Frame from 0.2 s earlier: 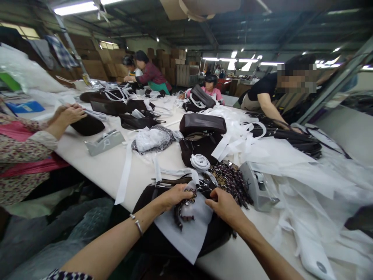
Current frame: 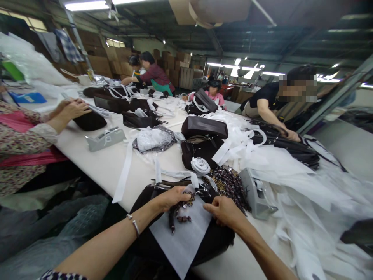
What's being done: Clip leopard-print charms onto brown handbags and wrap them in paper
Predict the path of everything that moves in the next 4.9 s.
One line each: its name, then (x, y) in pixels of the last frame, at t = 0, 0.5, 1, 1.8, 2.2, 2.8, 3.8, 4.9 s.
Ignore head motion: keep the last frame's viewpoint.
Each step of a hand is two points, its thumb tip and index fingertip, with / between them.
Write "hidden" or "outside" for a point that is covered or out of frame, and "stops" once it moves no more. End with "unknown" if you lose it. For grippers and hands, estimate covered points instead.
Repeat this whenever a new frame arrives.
leopard-print charm with cords: (184, 204) (180, 202) (180, 206) (182, 205) (182, 213) (187, 218) (177, 222) (169, 232)
white wrapping paper sheet: (182, 229) (181, 224) (183, 231) (178, 230) (181, 233) (182, 236) (179, 231) (174, 236)
left hand: (193, 199)/(193, 199) (190, 196)/(191, 196) (187, 198)/(184, 200) (185, 195)/(182, 194) (186, 200)/(189, 202) (190, 203)/(191, 207) (190, 203)/(189, 204) (187, 204)/(188, 204)
right hand: (205, 206)/(212, 212) (199, 203)/(205, 211) (190, 198)/(189, 198) (190, 203)/(191, 200) (191, 203)/(193, 200) (190, 202)/(193, 199) (203, 220)/(198, 203) (191, 198)/(190, 198)

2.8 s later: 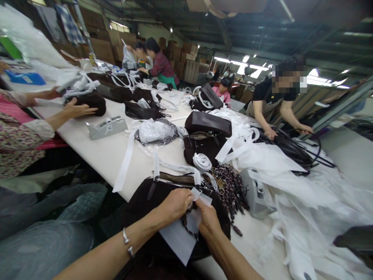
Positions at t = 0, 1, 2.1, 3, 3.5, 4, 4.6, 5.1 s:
leopard-print charm with cords: (189, 213) (179, 216) (170, 225) (172, 232) stops
white wrapping paper sheet: (182, 229) (180, 224) (174, 228) (177, 233) (176, 232) (176, 230) stops
right hand: (192, 197)/(195, 195) (204, 215)/(200, 199) (193, 193)/(192, 193) (194, 193)/(195, 191) (221, 185)/(220, 182) unknown

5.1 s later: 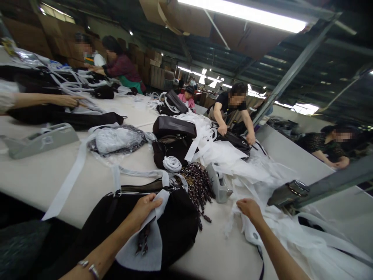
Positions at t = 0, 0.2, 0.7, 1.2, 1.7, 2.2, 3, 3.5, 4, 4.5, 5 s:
leopard-print charm with cords: (143, 239) (144, 237) (145, 245) (145, 247) (141, 239) (143, 243) (136, 256) hidden hidden hidden hidden
white wrapping paper sheet: (146, 237) (148, 236) (149, 237) (150, 237) (144, 235) (150, 236) (146, 244) (144, 252) (145, 242) (144, 238) (141, 246)
left hand: (166, 199)/(163, 201) (165, 200)/(163, 201) (164, 201)/(161, 204) (164, 201)/(162, 204) (163, 198)/(161, 200) (164, 201)/(158, 189) (153, 235)/(155, 229) (148, 241)/(151, 235) (139, 247)/(143, 222) (145, 239)/(135, 245) (142, 250)/(129, 249)
right hand: (236, 199)/(238, 204) (214, 196)/(214, 191) (163, 194)/(166, 194) (163, 195)/(169, 192) (174, 195)/(175, 185) (173, 191)/(163, 182) (160, 227)/(163, 234) (151, 237)/(151, 245) (151, 241)/(145, 243) (149, 246)/(139, 249) (157, 213)/(155, 231)

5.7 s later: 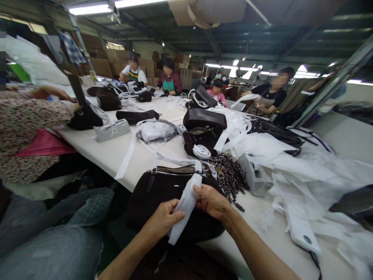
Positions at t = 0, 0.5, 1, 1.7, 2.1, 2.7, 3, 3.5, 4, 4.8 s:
dark brown handbag with wrapped handles: (177, 205) (177, 205) (177, 205) (177, 205) (177, 205) (177, 205) (177, 205) (177, 205) (177, 205) (178, 196)
white wrapping paper sheet: (185, 208) (183, 208) (184, 208) (185, 207) (186, 205) (181, 209) (181, 207) (179, 215) (181, 208) (199, 194)
left hand: (187, 213)/(186, 212) (188, 209)/(187, 196) (187, 208)/(186, 196) (188, 207)/(186, 196) (187, 209)/(187, 195) (185, 210)/(188, 194) (180, 206)/(185, 193) (182, 211)/(186, 199) (183, 207)/(182, 206) (158, 193)/(156, 185)
right hand: (193, 186)/(191, 187) (219, 178)/(219, 179) (265, 173)/(267, 178) unknown

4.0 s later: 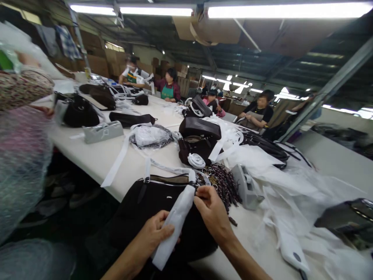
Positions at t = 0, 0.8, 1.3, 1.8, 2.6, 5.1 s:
dark brown handbag with wrapped handles: (166, 219) (170, 210) (152, 145) (142, 109) stops
white wrapping paper sheet: (175, 224) (194, 207) (172, 136) (152, 72) hidden hidden
dark brown handbag with wrapped handles: hidden hidden (221, 133) (221, 133) (217, 130) (165, 185)
left hand: (178, 224)/(176, 221) (151, 206)/(148, 197) unknown
right hand: (196, 197)/(196, 191) (209, 202)/(209, 199) unknown

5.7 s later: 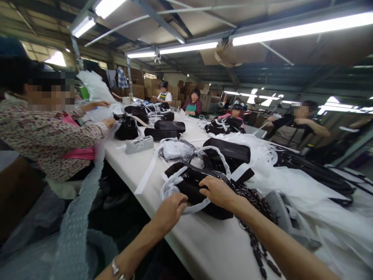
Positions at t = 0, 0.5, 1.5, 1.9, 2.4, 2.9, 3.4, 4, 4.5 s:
dark brown handbag with wrapped handles: (199, 191) (199, 191) (199, 195) (189, 207) (190, 216) (194, 224) (193, 233) (196, 230) (197, 227)
coiled white-wrapped strap: (170, 189) (173, 195) (188, 160) (197, 180) hidden hidden hidden hidden hidden
left hand: (183, 204)/(188, 202) (170, 196)/(175, 197) (184, 162)/(184, 162) (201, 176)/(197, 180) (205, 195)/(202, 199) (198, 193)/(192, 195) (190, 202)/(182, 205) (170, 227)/(181, 228) (185, 172)/(181, 171)
right hand: (202, 190)/(199, 189) (199, 182)/(199, 181) (204, 189)/(199, 188) (208, 194)/(203, 193) (208, 193)/(203, 194) (206, 192)/(205, 192) (202, 198)/(201, 196) (204, 204)/(202, 203) (229, 185)/(230, 188)

